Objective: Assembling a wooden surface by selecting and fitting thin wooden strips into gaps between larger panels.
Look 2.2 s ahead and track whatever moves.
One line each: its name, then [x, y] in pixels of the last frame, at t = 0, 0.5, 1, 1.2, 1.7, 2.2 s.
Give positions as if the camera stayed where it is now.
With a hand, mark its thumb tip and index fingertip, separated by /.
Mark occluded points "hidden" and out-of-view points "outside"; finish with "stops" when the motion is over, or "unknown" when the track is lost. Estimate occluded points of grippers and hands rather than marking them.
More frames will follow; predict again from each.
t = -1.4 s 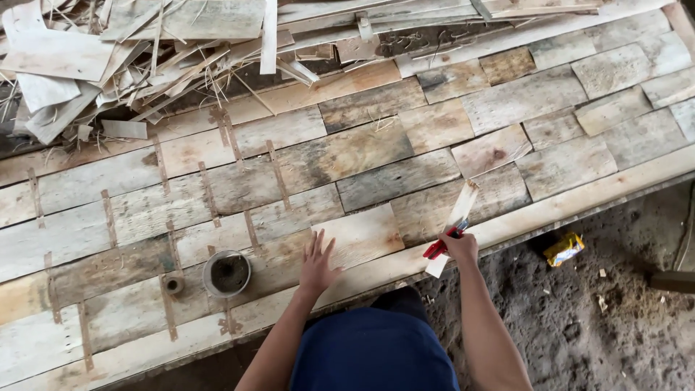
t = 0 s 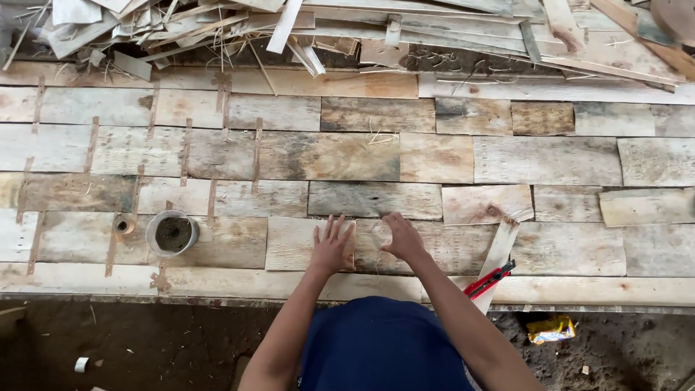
left hand: [354, 272]/[354, 225] [354, 273]/[354, 225] [294, 240]/[281, 226] [286, 248]/[273, 232] [312, 225]/[305, 210] [318, 213]/[311, 198]
right hand: [381, 251]/[383, 220] [384, 249]/[383, 221] [363, 241]/[365, 233] [353, 246]/[355, 239] [427, 216]/[429, 210] [438, 213]/[442, 210]

